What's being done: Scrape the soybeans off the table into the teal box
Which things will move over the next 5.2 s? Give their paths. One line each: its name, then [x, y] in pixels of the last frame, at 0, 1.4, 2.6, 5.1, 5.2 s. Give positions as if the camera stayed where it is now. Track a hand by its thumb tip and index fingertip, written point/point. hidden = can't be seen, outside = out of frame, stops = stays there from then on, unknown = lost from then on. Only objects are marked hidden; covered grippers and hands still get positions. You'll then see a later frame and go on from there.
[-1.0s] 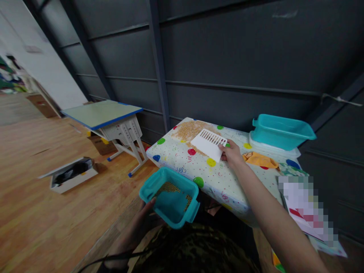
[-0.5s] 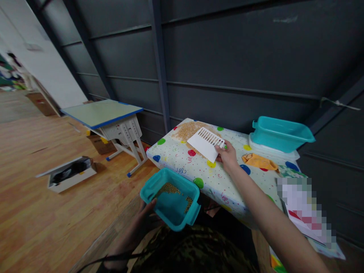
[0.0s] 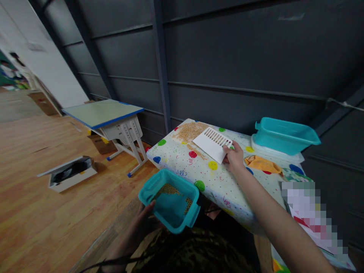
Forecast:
white slotted plastic scraper: [212, 144] [200, 138] [207, 138] [209, 160] [207, 160]
teal plastic box with soybeans: [169, 199] [162, 195] [168, 203] hidden hidden
left hand: [156, 198]/[153, 194] [149, 195]/[147, 190] [154, 204]/[150, 198] unknown
right hand: [222, 146]/[225, 141] [208, 140]/[214, 135] [213, 138]/[219, 134] [218, 164]/[221, 161] [216, 162]/[219, 159]

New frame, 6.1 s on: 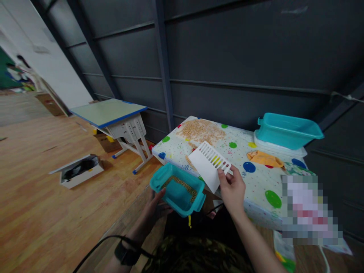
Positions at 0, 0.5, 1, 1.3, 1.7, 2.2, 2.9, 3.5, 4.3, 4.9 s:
white slotted plastic scraper: [209, 165] [205, 173] [208, 160] [203, 160] [199, 162] [211, 150] [205, 144] [201, 141] [197, 143] [206, 147]
teal plastic box with soybeans: [177, 189] [176, 188] [175, 187] [173, 186] [173, 186] [171, 185] [173, 187] [174, 188] [173, 187] [175, 188]
left hand: [165, 187]/[165, 185] [166, 187]/[167, 186] [163, 186]/[161, 183] stops
right hand: [218, 168]/[221, 165] [214, 177]/[217, 173] [218, 160]/[221, 158] [212, 161]/[216, 159] [209, 163]/[212, 161] [221, 152]/[225, 150] unknown

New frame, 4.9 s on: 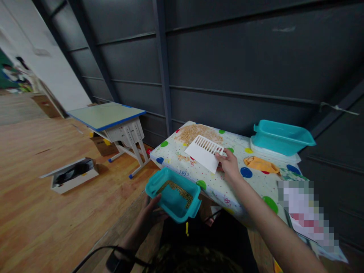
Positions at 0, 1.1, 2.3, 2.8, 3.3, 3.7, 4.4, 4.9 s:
white slotted plastic scraper: [204, 152] [208, 173] [198, 166] [192, 170] [195, 157] [192, 160] [188, 168] [218, 135]
teal plastic box with soybeans: [173, 194] [173, 194] [169, 192] [169, 191] [168, 192] [166, 190] [167, 190] [169, 194]
left hand: [162, 193]/[156, 188] [162, 193]/[157, 189] [158, 191]/[156, 188] [158, 191]/[155, 188] [157, 190]/[155, 187] [156, 188]/[154, 185] [155, 188]/[154, 185] [158, 191]/[154, 189]
right hand: [213, 152]/[217, 151] [218, 176]/[221, 175] [208, 166]/[211, 165] [203, 169]/[206, 167] [204, 157]/[207, 156] [201, 160]/[204, 159] [199, 166]/[203, 163] [226, 140]/[227, 135]

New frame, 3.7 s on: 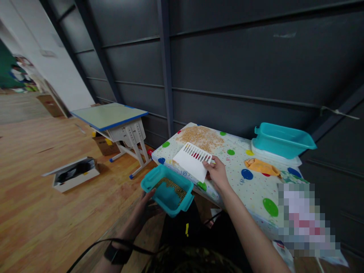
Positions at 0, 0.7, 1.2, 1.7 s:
white slotted plastic scraper: [193, 161] [190, 168] [219, 137] [213, 140]
teal plastic box with soybeans: [167, 190] [168, 190] [170, 194] [173, 200]
left hand: [157, 188]/[155, 185] [157, 188]/[155, 185] [159, 191]/[155, 189] [161, 196]/[156, 193]
right hand: [202, 161]/[205, 160] [200, 167]/[204, 164] [227, 142]/[229, 137] [219, 148]/[218, 144]

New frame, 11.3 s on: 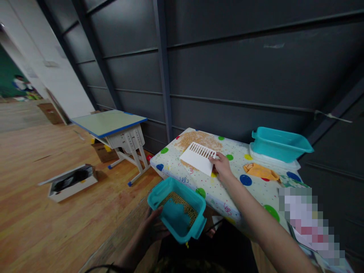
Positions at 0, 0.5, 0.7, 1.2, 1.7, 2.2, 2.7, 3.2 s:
white slotted plastic scraper: [198, 158] [195, 160] [194, 159] [195, 159] [192, 161] stops
right hand: [208, 157]/[210, 155] [204, 159]/[207, 156] [203, 159]/[206, 156] [204, 159]/[207, 155] [202, 160]/[205, 157] stops

